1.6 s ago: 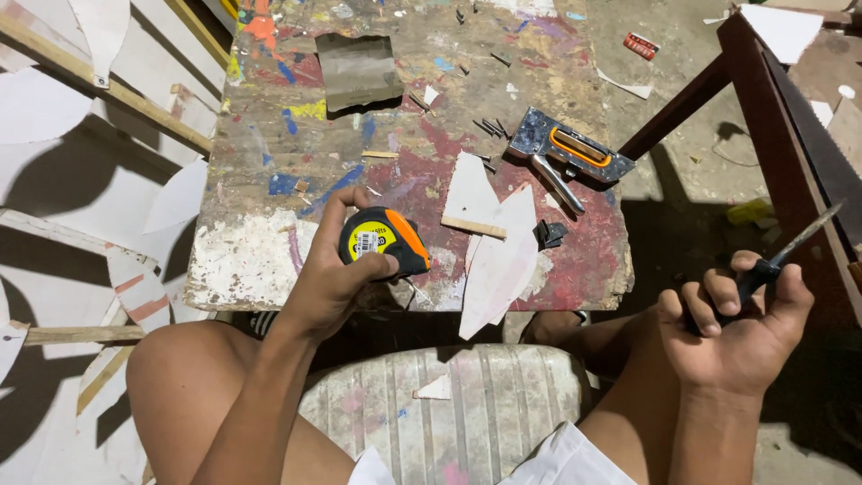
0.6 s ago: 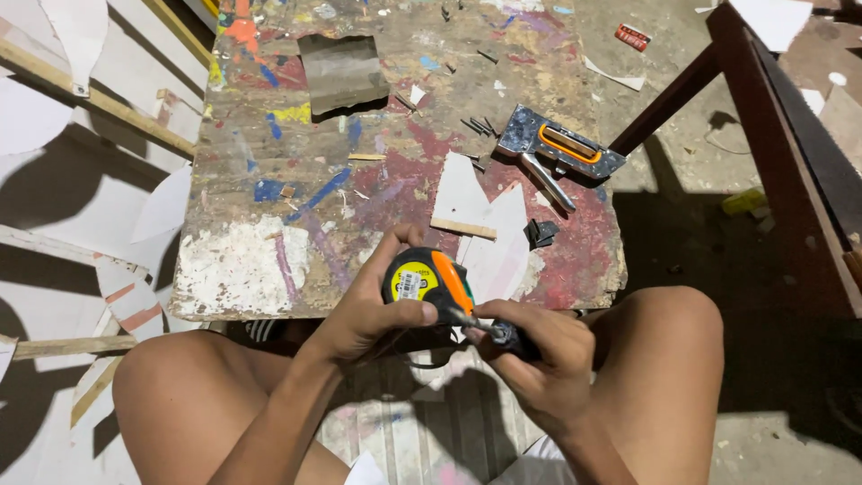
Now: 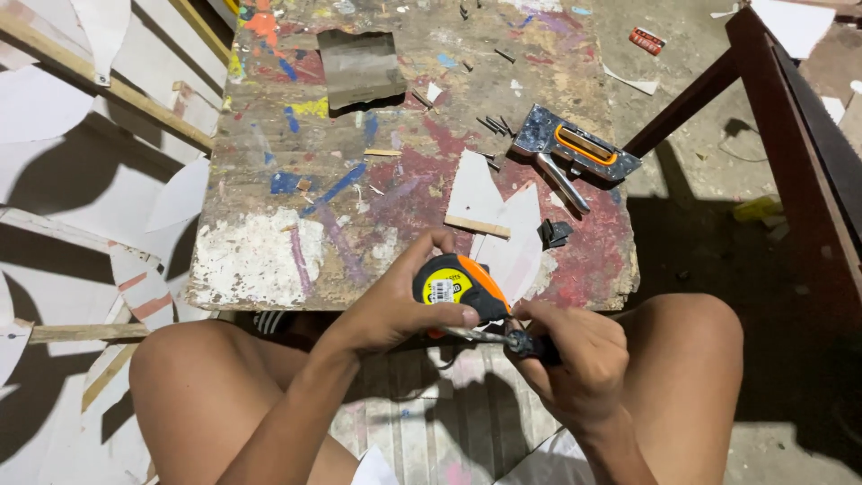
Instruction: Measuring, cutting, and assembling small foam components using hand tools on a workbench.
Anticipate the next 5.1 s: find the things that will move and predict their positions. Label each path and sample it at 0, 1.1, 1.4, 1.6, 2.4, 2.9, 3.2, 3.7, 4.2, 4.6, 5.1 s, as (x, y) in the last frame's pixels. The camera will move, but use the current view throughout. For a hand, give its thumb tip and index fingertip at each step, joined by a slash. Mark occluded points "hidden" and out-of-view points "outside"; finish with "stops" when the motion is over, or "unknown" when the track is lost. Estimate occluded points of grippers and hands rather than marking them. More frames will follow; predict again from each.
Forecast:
tape measure: (455, 290) (397, 262) (407, 268) (423, 274) (406, 261) (414, 261) (399, 254) (438, 277) (442, 279) (442, 279) (446, 285)
black-handled screwdriver: (517, 342) (734, 276) (708, 268) (702, 265) (713, 266) (594, 277) (545, 280) (515, 288) (527, 287) (519, 281) (515, 283)
left hand: (471, 322)/(448, 260) (419, 280)/(392, 231) (433, 294)/(403, 235) (443, 299)/(418, 239) (434, 278)/(394, 230) (443, 273)/(396, 227) (415, 248)/(385, 224) (456, 283)/(424, 247) (461, 306)/(426, 245) (446, 297)/(425, 243) (453, 295)/(429, 249)
right hand: (520, 346)/(520, 312) (698, 258)/(724, 257) (677, 260)/(696, 252) (674, 262)/(685, 253) (683, 260)/(683, 260) (574, 277)/(579, 263) (536, 292)/(545, 273) (475, 300)/(492, 312) (482, 297)/(508, 315) (479, 300)/(498, 308) (481, 304)/(494, 305)

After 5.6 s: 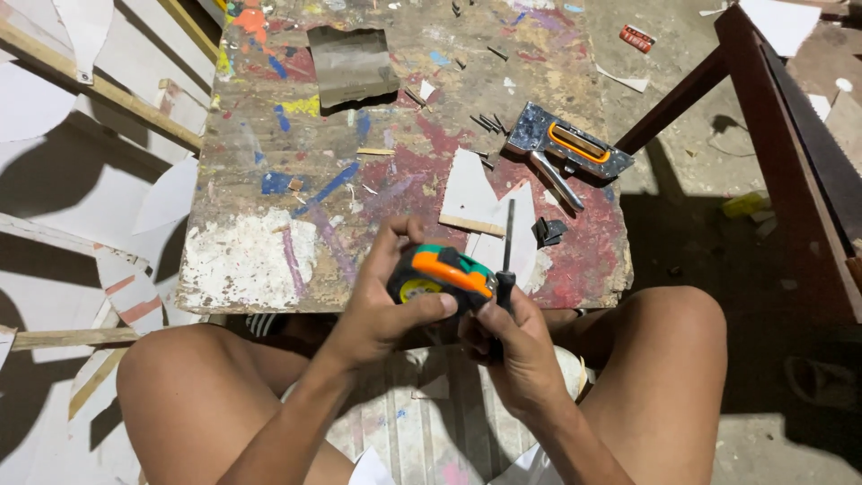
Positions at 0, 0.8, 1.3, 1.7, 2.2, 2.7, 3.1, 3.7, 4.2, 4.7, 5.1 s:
tape measure: (439, 279) (417, 262) (424, 239) (417, 230) (413, 229) (418, 235) (415, 252) (415, 260) (413, 259) (415, 258) (438, 272)
black-handled screwdriver: (505, 280) (483, 299) (477, 302) (469, 309) (459, 301) (466, 304) (469, 318) (486, 304) (484, 305) (477, 312) (486, 325)
left hand: (451, 300)/(422, 242) (430, 277)/(424, 229) (441, 263)/(424, 207) (442, 244)/(409, 205) (437, 245)/(406, 208) (440, 243)/(408, 205) (433, 269)/(406, 225) (428, 272)/(411, 236) (425, 272)/(410, 237) (428, 268)/(412, 235) (431, 281)/(432, 240)
right hand: (481, 304)/(473, 292) (488, 311)/(484, 289) (483, 318)/(473, 287) (476, 326)/(462, 293) (467, 313)/(449, 284) (473, 315)/(454, 285) (476, 331)/(460, 303) (491, 316)/(479, 290) (489, 317)/(478, 291) (484, 324)/(471, 300) (500, 336)/(476, 311)

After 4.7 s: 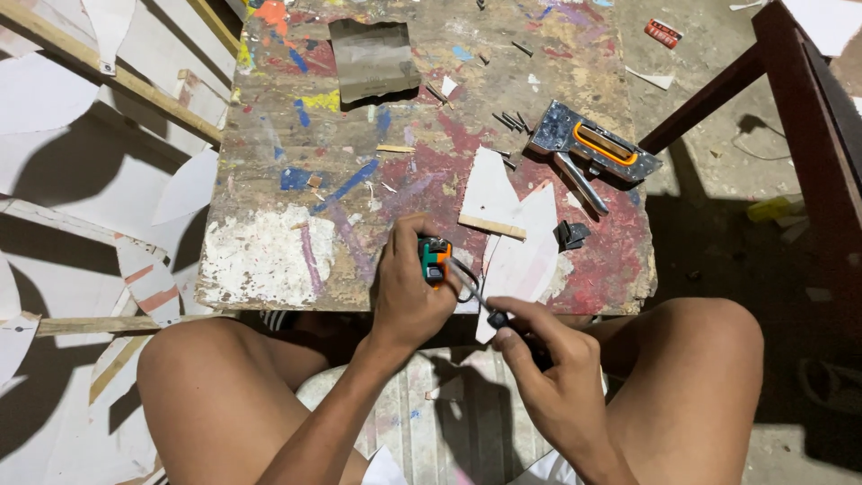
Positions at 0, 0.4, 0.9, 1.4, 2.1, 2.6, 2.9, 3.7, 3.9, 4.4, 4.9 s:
tape measure: (434, 260) (456, 275) (468, 283) (430, 269) (453, 279) (454, 282) (456, 283) (452, 270) (465, 270) (384, 188) (329, 204)
black-handled screwdriver: (497, 318) (504, 333) (538, 351) (561, 300) hidden (497, 274) hidden (576, 288) (604, 288) (641, 255) (611, 232)
white foam offcut with wooden strip: (490, 194) (490, 194) (490, 194) (490, 194) (490, 194) (490, 194) (490, 194) (490, 194) (490, 194) (490, 194) (472, 174)
left hand: (446, 270)/(431, 236) (448, 283)/(451, 242) (460, 288)/(465, 249) (457, 271)/(442, 242) (425, 242)/(437, 260) (428, 248)/(443, 265) (429, 251)/(442, 267) (448, 241)/(440, 251) (487, 281)/(455, 254) (416, 219)/(418, 207) (464, 220)/(467, 205)
right hand: (503, 331)/(490, 306) (520, 344)/(495, 317) (541, 328)/(504, 316) (554, 297)/(559, 272) (509, 249)/(519, 230) (552, 269)/(566, 247) (555, 281)/(571, 261) (570, 266)/(578, 262) (571, 261)/(574, 256) (653, 236)/(638, 227) (588, 268)/(597, 238)

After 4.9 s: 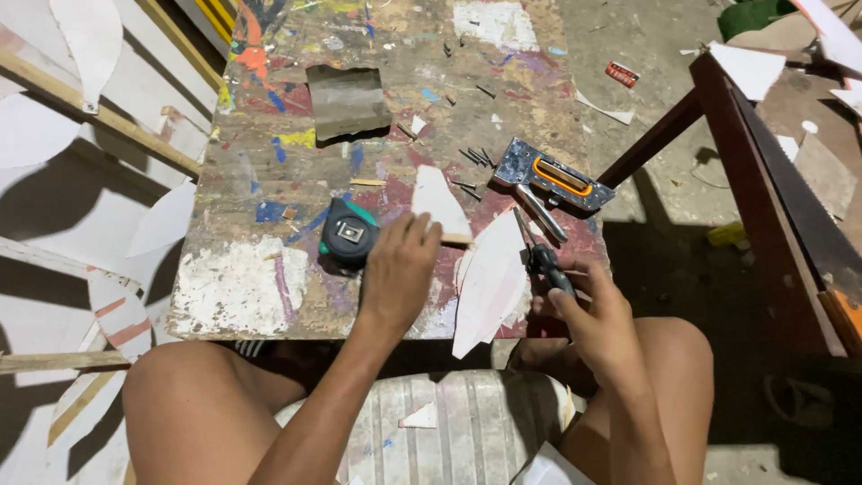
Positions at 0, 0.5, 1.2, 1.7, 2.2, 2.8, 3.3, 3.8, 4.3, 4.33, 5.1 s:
black-handled screwdriver: (544, 259) (562, 275) (556, 254) (563, 266) (573, 283) stops
white foam offcut with wooden strip: (439, 206) (366, 192) stops
white leaf-shaped foam piece: (490, 283) (490, 283) (438, 280) (436, 285) (452, 268) (457, 299) (458, 305) (463, 282) (475, 279) (475, 279) (465, 292)
small folded black sandpaper: (535, 261) (535, 261) (535, 261) (524, 252) (512, 269) (476, 275) (480, 278) (561, 263) (532, 260) (531, 260) (508, 255)
left hand: (434, 249)/(436, 234) (396, 243)/(373, 228) (437, 336)/(415, 303) (430, 311)/(407, 296) (415, 319)/(437, 291) (446, 330)/(455, 302) (445, 328)/(457, 303) (430, 328)/(457, 281) (437, 324)/(462, 292) (438, 322)/(461, 294) (431, 314)/(431, 332)
right hand: (549, 292)/(556, 264) (578, 301)/(585, 279) (553, 268)/(577, 254) (534, 264)/(531, 262) (520, 277)/(518, 277) (490, 303)/(489, 272) (497, 302)/(492, 269) (566, 278)/(559, 262) (541, 272)/(542, 274) (540, 272)/(539, 272) (511, 267)/(510, 266)

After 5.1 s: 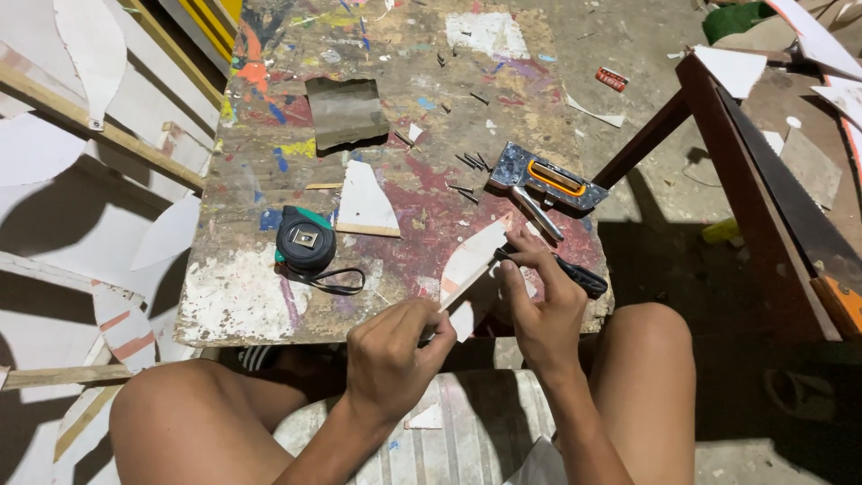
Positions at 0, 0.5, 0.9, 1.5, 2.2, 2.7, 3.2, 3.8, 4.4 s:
white leaf-shaped foam piece: (465, 287) (455, 292) (447, 290) (441, 278) (454, 289) (461, 290) stops
small folded black sandpaper: (505, 252) (503, 253) (508, 255) (506, 253) (512, 257) (509, 257) (499, 270) (519, 250) (522, 251)
left hand: (432, 311)/(432, 329) (438, 343)/(451, 298) (420, 327)/(446, 294) (425, 298)/(441, 287) (439, 312)/(458, 296) (441, 329)/(458, 290) (435, 337)/(461, 295) (442, 334)/(461, 294) (440, 332)/(458, 291)
right hand: (508, 263)/(507, 263) (503, 265)/(507, 262) (505, 266)/(510, 255) (503, 262)/(509, 264) (508, 261)/(522, 243) (516, 257)/(518, 245) (505, 274)/(505, 257) (522, 250)/(523, 238) (513, 260)/(521, 239)

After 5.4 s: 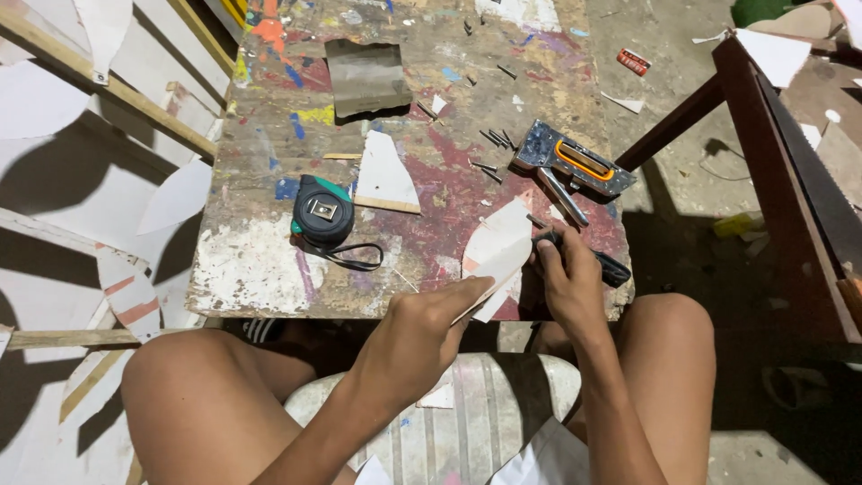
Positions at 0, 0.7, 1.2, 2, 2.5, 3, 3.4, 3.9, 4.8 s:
white leaf-shaped foam piece: (494, 278) (496, 277) (494, 278) (494, 282) (505, 275) (507, 275) (511, 264) (517, 262) (525, 258)
small folded black sandpaper: (545, 238) (546, 247) (526, 273) (526, 273) (541, 272) (534, 283) (501, 309) (494, 312) (544, 268)
left hand: (456, 320)/(491, 276) (455, 321)/(492, 281) (460, 316)/(492, 276) (476, 311)/(492, 277) (497, 313)/(508, 262) (469, 325)/(503, 276) (459, 332)/(502, 275) (460, 330)/(504, 271) (485, 316)/(514, 268)
right hand: (544, 239)/(533, 241) (545, 249)/(536, 246) (523, 281)/(516, 268) (523, 284)/(517, 269) (539, 277)/(532, 263) (527, 304)/(524, 285) (510, 319)/(510, 293) (507, 322)/(507, 292) (541, 291)/(544, 267)

